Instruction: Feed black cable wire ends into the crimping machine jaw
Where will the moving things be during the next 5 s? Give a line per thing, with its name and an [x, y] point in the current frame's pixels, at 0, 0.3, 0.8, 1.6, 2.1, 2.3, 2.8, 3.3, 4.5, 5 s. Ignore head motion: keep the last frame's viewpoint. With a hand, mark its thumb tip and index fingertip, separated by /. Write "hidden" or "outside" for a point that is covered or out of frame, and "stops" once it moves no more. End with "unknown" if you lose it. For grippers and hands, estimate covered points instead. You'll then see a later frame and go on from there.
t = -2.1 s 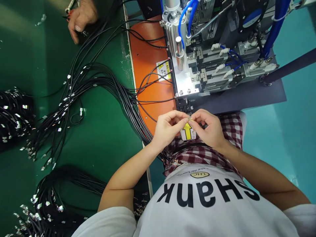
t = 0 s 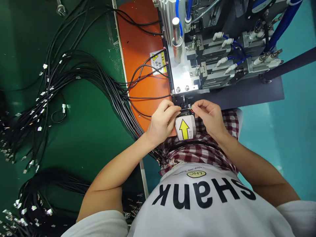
black cable with stripped wire ends: [142, 114] [144, 111] [144, 109] stops
left hand: [178, 113]/[182, 112] [179, 109]/[182, 108] [179, 108]/[184, 107] stops

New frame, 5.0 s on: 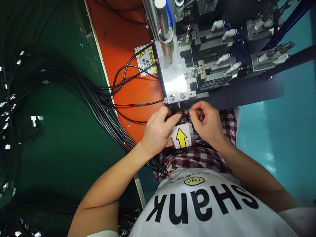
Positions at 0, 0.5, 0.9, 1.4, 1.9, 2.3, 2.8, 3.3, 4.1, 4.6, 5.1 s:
right hand: [189, 111]/[191, 114] [191, 112]/[193, 116] [195, 108]/[193, 111] [189, 110]/[190, 113] [189, 109]/[189, 111] [187, 107]/[189, 113] [189, 111]/[190, 114] [189, 107]/[190, 113] [188, 110]/[190, 114] [192, 109]/[191, 110] [188, 110]/[190, 113]

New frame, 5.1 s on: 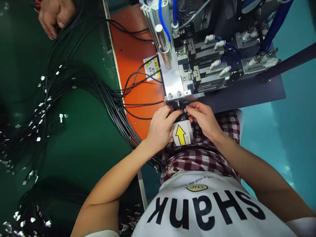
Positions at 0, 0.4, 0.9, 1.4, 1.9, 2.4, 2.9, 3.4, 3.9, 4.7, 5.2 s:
black cable with stripped wire ends: [139, 118] [134, 117] [135, 117] [136, 117] [135, 117] [151, 100] stops
black cable with stripped wire ends: hidden hidden hidden hidden hidden hidden [145, 135] [124, 129] [128, 136] [136, 137] [128, 129]
left hand: [174, 118]/[182, 112] [158, 128]/[165, 118] [155, 130]/[161, 117] [155, 129]/[161, 116] [154, 129]/[160, 117] [127, 113]/[134, 109] [129, 103]/[136, 99] [165, 157]/[169, 154] [115, 100]/[112, 74] [129, 101]/[117, 83] [173, 146]/[178, 141]
right hand: [185, 107]/[187, 110] [184, 107]/[187, 112] [186, 111]/[188, 113] [185, 108]/[188, 112] [198, 117]/[201, 119] [208, 125]/[211, 125] unknown

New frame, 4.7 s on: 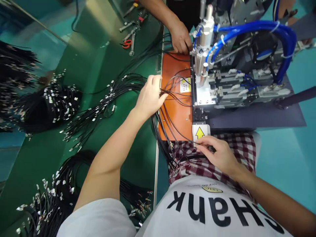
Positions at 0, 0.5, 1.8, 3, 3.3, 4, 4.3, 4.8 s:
black cable with stripped wire ends: [172, 124] [172, 115] [173, 113] [170, 119] [169, 119] [170, 116] stops
left hand: [173, 100]/[170, 88] [199, 133]/[202, 132] [205, 129]/[203, 132] [200, 130]/[200, 131] [200, 130]/[199, 131] [202, 131]/[199, 133] [202, 131]/[200, 130] [208, 129]/[203, 128]
right hand: [199, 147]/[197, 145] [207, 137]/[208, 129] [214, 124]/[214, 126] [208, 131]/[208, 130] [206, 127]/[208, 130] [206, 130]/[207, 129] [203, 130]/[204, 131] [204, 130]/[205, 134]

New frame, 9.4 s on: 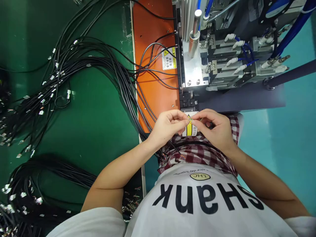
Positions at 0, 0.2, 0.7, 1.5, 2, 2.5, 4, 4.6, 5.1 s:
black cable with stripped wire ends: [149, 108] [149, 108] [152, 106] [151, 107] [154, 105] [150, 103] stops
left hand: [193, 122]/[188, 122] [193, 122]/[189, 122] [196, 121]/[190, 121] [195, 120]/[189, 121] [192, 125]/[195, 122] [189, 104]/[192, 102] [190, 101]/[192, 101] [188, 103]/[191, 100] [185, 103]/[189, 103]
right hand: [193, 122]/[193, 121] [193, 120]/[194, 123] [196, 121]/[196, 121] [194, 120]/[193, 117] [199, 120]/[199, 123] [198, 100]/[199, 103] [200, 100]/[201, 102] [198, 97]/[199, 102] [198, 97]/[197, 98]

